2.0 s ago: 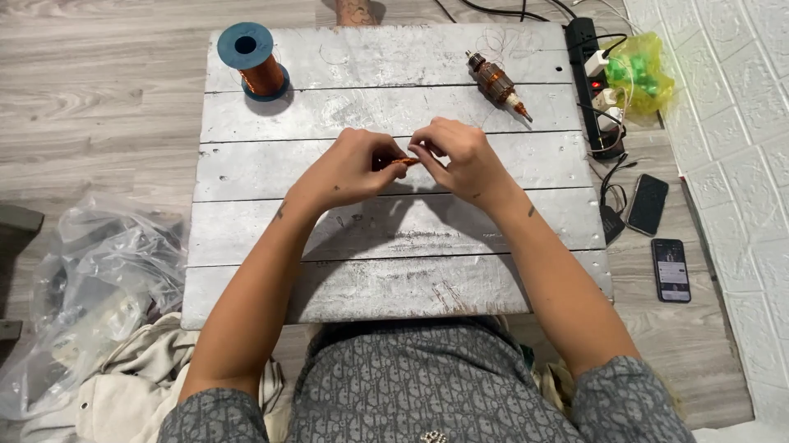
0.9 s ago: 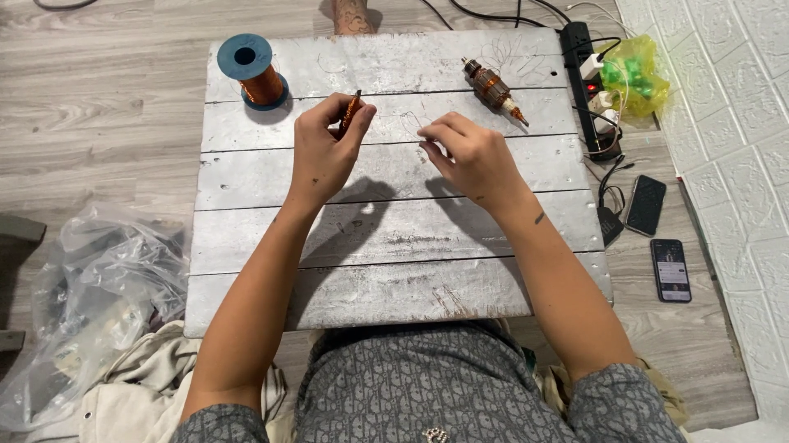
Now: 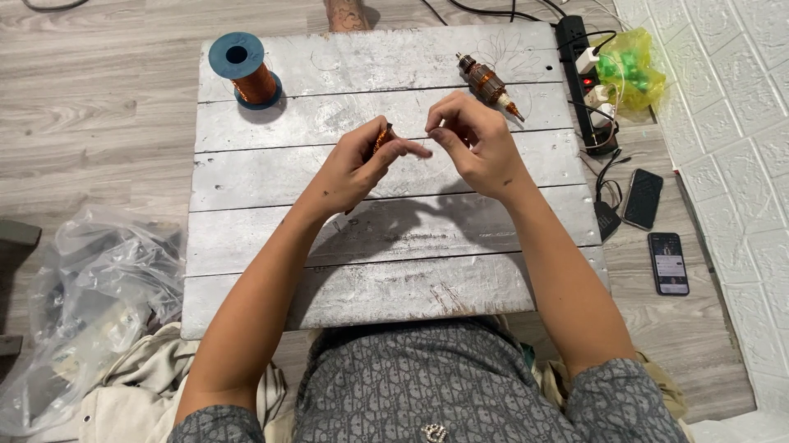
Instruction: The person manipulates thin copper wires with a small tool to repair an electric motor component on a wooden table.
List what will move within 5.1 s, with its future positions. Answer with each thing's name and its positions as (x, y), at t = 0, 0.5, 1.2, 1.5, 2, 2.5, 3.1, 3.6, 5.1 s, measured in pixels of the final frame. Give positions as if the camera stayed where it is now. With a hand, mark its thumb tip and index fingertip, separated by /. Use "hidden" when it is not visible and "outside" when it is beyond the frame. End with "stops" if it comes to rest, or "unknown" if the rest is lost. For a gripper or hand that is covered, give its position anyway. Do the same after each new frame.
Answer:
orange pen-like tool wound with copper wire: (377, 145) (379, 154) (349, 139) (358, 143) (339, 132) (290, 118) (276, 113) (285, 116) (291, 120)
thin copper wire strand: (417, 138) (417, 156) (404, 143) (408, 142) (397, 136) (378, 123) (393, 139) (399, 123) (395, 116)
left hand: (403, 141)/(399, 157) (422, 158)/(387, 161) (392, 121)/(366, 139) (398, 128)/(367, 151) (377, 111)/(354, 136) (319, 78)/(306, 98) (307, 81)/(299, 91) (312, 87)/(304, 95) (324, 91)/(309, 102)
right hand: (430, 124)/(429, 130) (415, 137)/(425, 135) (419, 137)/(420, 141) (435, 140)/(423, 125) (422, 151)/(412, 114) (452, 151)/(439, 155) (470, 194)/(474, 205) (475, 108)/(510, 59) (453, 133)/(492, 64)

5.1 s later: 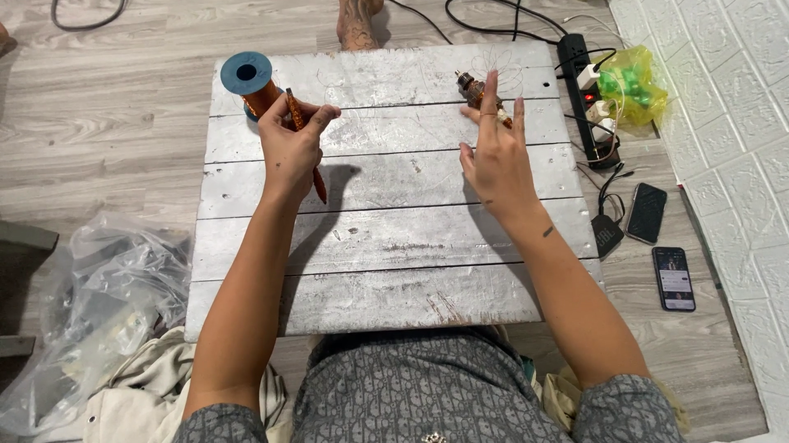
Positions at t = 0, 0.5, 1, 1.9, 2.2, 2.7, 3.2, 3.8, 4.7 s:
orange pen-like tool wound with copper wire: (302, 132) (336, 138) (348, 147) (357, 154) (378, 164) (374, 165) (367, 161) (379, 169) (362, 156)
thin copper wire strand: (401, 128) (397, 153) (406, 153) (411, 159) (422, 162) (424, 169) (418, 159) (428, 169) (417, 152)
left hand: (334, 104)/(320, 115) (379, 128)/(355, 138) (385, 133)/(371, 138) (397, 143)/(381, 143) (417, 166)/(404, 164) (414, 158)/(402, 158) (405, 147)/(392, 152) (421, 170)/(396, 173) (398, 145)/(385, 149)
right hand: (457, 145)/(493, 79) (419, 170)/(417, 148) (426, 167)/(418, 149) (418, 173)/(418, 155) (438, 157)/(421, 138) (419, 175)/(426, 164) (427, 164)/(425, 167) (436, 174)/(434, 185) (448, 161)/(431, 155)

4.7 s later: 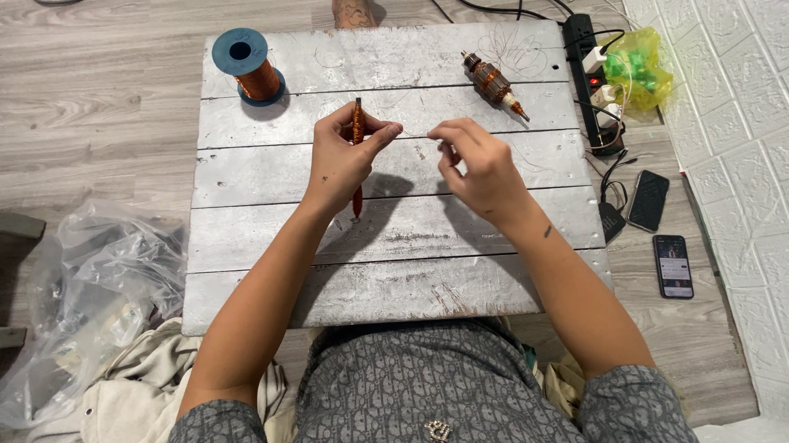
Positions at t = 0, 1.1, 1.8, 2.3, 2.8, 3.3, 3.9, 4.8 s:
orange pen-like tool wound with copper wire: (357, 140) (353, 138) (366, 146) (369, 142) (386, 153) (381, 153) (373, 150) (354, 114)
thin copper wire strand: (415, 135) (410, 143) (425, 147) (420, 142) (430, 154) (433, 159) (426, 158) (419, 128)
left hand: (396, 128)/(382, 132) (395, 131)/(377, 134) (409, 143)/(383, 149) (415, 136)/(399, 138) (426, 163)/(393, 168) (421, 159)/(390, 167) (418, 152)/(402, 153) (393, 111)/(378, 112)
right hand: (448, 145)/(430, 139) (438, 147)/(425, 154) (451, 162)/(442, 141) (442, 143)/(433, 142) (449, 133)/(439, 146) (446, 156)/(441, 154) (443, 174)/(432, 183) (441, 140)/(427, 154)

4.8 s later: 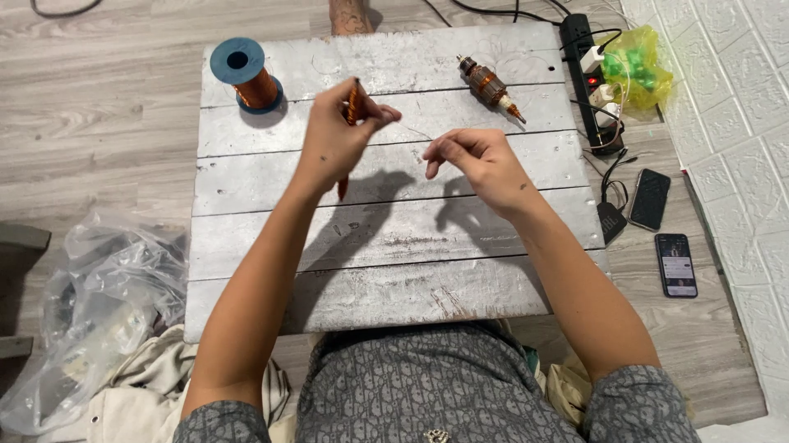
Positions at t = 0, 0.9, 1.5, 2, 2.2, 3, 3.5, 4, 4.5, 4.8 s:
orange pen-like tool wound with copper wire: (350, 119) (356, 123) (369, 123) (404, 157) (387, 141) (381, 134) (396, 186) (391, 180) (366, 132) (390, 177)
thin copper wire strand: (414, 132) (418, 133) (403, 125) (405, 141) (403, 135) (396, 146) (397, 173) (393, 165) (391, 142) (396, 153)
left hand: (389, 116)/(373, 117) (404, 137)/(387, 127) (384, 133)/(383, 117) (405, 166)/(402, 145) (391, 147)/(383, 133) (386, 147)/(378, 135) (391, 197)/(386, 191) (391, 194)/(384, 187) (383, 142)/(369, 120) (402, 188)/(396, 174)
right hand: (436, 144)/(423, 158) (433, 131)/(432, 79) (421, 140)/(420, 142) (406, 126)/(400, 130) (409, 130)/(401, 130) (407, 163)/(407, 165) (404, 164)/(404, 164) (403, 150)/(401, 150) (406, 148)/(404, 144) (404, 136)/(403, 136)

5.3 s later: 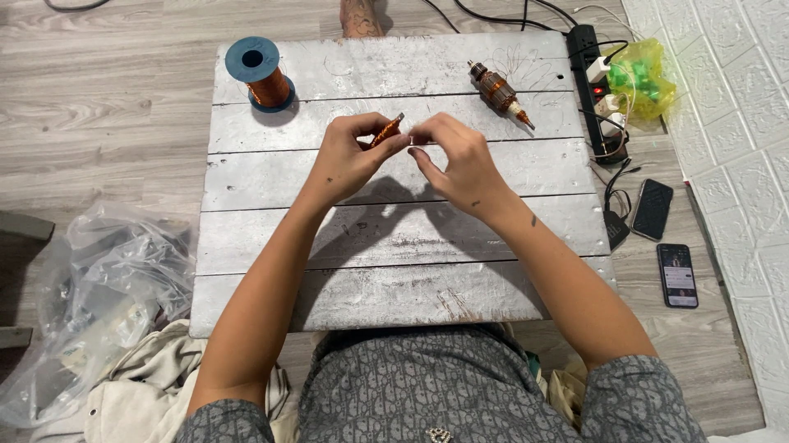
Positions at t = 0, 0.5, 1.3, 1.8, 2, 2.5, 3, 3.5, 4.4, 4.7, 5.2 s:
orange pen-like tool wound with copper wire: (381, 135) (376, 130) (334, 119) (341, 123) (338, 119) (294, 113) (301, 110) (316, 116) (293, 112) (350, 125) (381, 146)
thin copper wire strand: (411, 141) (421, 132) (397, 140) (413, 116) (421, 103) (413, 92) (416, 96) (387, 122) (392, 112) (399, 124) (413, 146)
left hand: (407, 137)/(402, 135) (408, 118)/(407, 117) (352, 86)/(346, 98) (366, 101)/(352, 113) (359, 101)/(353, 110) (309, 71)/(297, 89) (323, 82)/(312, 93) (340, 88)/(329, 100) (315, 79)/(311, 89) (378, 119)/(381, 117) (409, 147)/(411, 137)
right hand: (409, 146)/(406, 139) (426, 138)/(422, 116) (435, 165)/(433, 161) (460, 120)/(467, 117) (485, 102)/(489, 104) (508, 90)/(512, 92) (517, 94)/(519, 94) (439, 166)/(424, 149) (470, 131)/(475, 135) (436, 147)/(426, 112) (426, 147)/(421, 143)

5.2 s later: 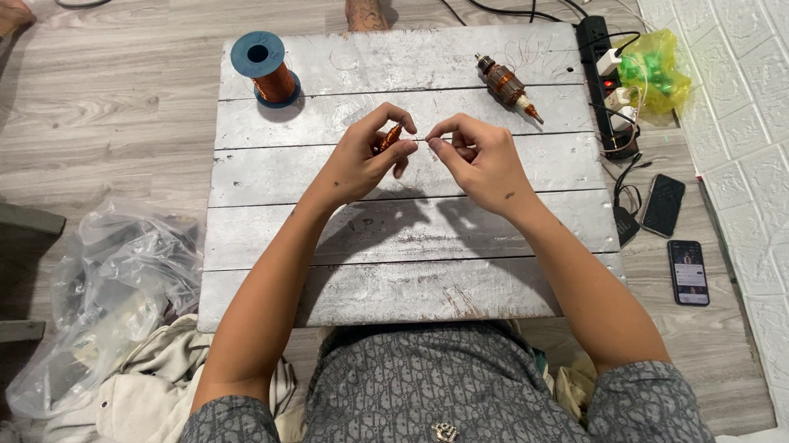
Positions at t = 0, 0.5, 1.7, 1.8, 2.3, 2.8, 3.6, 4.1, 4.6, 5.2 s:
orange pen-like tool wound with copper wire: (387, 140) (392, 135) (372, 129) (370, 127) (362, 135) (355, 136) (363, 145) (360, 143) (362, 143) (370, 147)
thin copper wire strand: (419, 140) (418, 145) (418, 139) (423, 137) (425, 117) (427, 121) (432, 123) (428, 125) (430, 127) (440, 125)
left hand: (416, 142)/(417, 132) (412, 133)/(412, 141) (395, 111)/(403, 113) (394, 107)/(399, 111) (375, 97)/(380, 105) (363, 91)/(367, 103) (377, 108)/(375, 123) (373, 104)/(376, 115) (379, 106)/(378, 115) (395, 121)/(386, 137)
right hand: (433, 141)/(428, 138) (436, 145)/(437, 142) (442, 154)/(436, 156) (456, 145)/(451, 148) (474, 117)/(484, 124) (475, 122)/(489, 136) (491, 105)/(500, 58) (494, 110)/(504, 132) (519, 96)/(527, 119) (505, 78)/(520, 102)

